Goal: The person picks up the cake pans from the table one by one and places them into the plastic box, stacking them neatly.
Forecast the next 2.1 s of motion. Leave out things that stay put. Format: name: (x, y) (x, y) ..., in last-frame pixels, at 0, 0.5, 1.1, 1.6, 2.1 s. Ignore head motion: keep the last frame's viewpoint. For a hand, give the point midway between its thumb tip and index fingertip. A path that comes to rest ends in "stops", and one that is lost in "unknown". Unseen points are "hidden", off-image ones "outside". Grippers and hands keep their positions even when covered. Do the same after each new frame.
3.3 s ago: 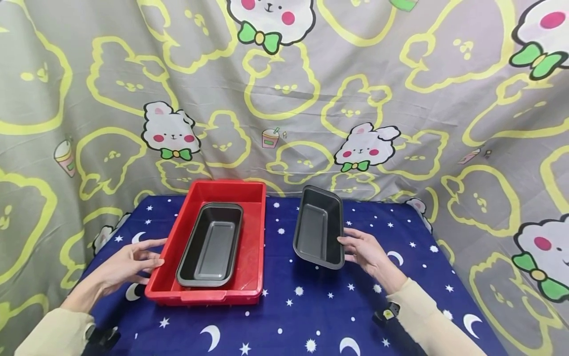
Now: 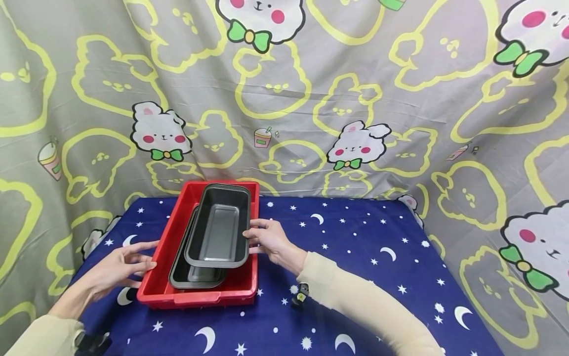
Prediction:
dark gray rectangular cake pan: (219, 225) (208, 230) (203, 239) (203, 242) (204, 244)
right hand: (243, 230) (231, 233) (225, 239) (226, 239) unknown

